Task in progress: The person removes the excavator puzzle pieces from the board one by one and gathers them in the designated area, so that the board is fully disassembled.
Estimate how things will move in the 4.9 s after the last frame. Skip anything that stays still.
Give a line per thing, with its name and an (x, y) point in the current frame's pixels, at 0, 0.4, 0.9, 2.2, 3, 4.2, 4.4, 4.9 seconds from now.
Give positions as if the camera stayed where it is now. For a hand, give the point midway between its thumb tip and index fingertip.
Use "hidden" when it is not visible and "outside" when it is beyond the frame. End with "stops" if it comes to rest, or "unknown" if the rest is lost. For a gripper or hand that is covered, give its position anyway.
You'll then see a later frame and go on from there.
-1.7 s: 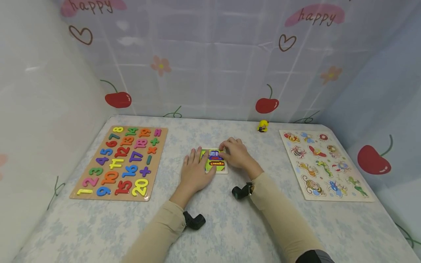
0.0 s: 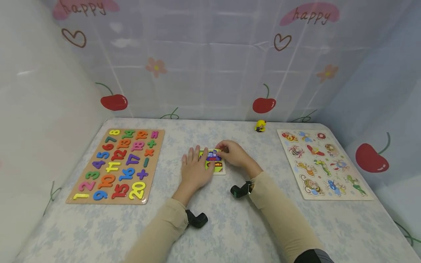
green and purple corner jigsaw piece (cab rear): (218, 152) (218, 152) (218, 151) (259, 141) stops
right hand: (218, 151) (218, 151) (217, 150) (261, 139) (260, 142) (216, 154) stops

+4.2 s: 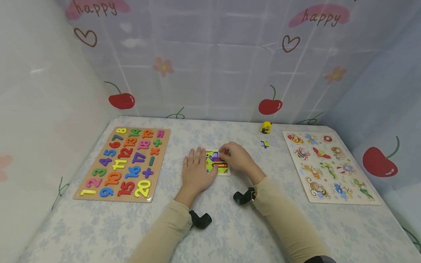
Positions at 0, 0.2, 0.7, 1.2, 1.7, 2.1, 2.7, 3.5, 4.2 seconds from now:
jigsaw piece with blue cab window: (216, 155) (216, 155) (216, 155) (215, 154) (215, 154) (216, 154) (216, 153) (216, 151) (242, 140)
right hand: (221, 154) (220, 155) (220, 155) (219, 154) (218, 153) (218, 152) (218, 152) (220, 150) (248, 140)

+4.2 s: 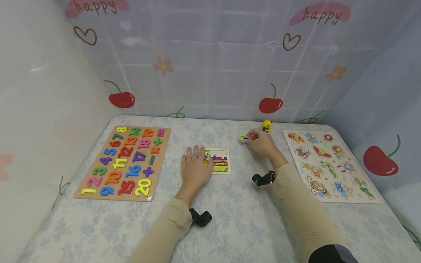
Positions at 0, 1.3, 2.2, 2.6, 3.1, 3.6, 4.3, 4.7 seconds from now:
right hand: (249, 139) (242, 141) (211, 155) stops

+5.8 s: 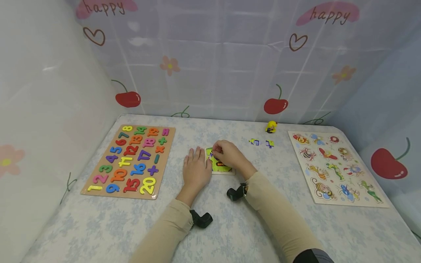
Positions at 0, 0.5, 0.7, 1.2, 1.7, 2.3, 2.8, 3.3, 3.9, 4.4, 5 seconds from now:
green corner jigsaw piece (excavator arm): (210, 152) (211, 151) (213, 148) (225, 139) (240, 135) stops
right hand: (215, 153) (213, 150) (214, 148) (226, 139) (243, 136) (244, 136) (234, 143) (231, 159) stops

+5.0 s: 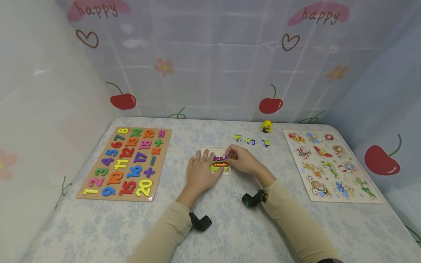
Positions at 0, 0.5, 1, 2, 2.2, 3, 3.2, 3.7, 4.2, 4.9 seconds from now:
purple and red edge jigsaw piece: (224, 159) (223, 159) (223, 159) (231, 153) (244, 153) (268, 155) stops
right hand: (227, 158) (227, 159) (227, 158) (237, 152) (250, 152) (273, 153) (274, 154) (253, 152) (221, 155) (215, 159)

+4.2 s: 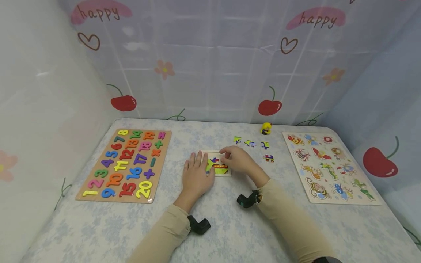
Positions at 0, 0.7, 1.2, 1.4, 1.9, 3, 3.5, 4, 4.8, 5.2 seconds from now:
purple and red cross-shaped jigsaw piece: (216, 162) (215, 161) (216, 159) (215, 158) (219, 152) (253, 154) stops
right hand: (221, 157) (215, 160) (216, 158) (216, 158) (219, 151) (252, 152) (253, 152) (244, 152) (211, 160) (210, 162)

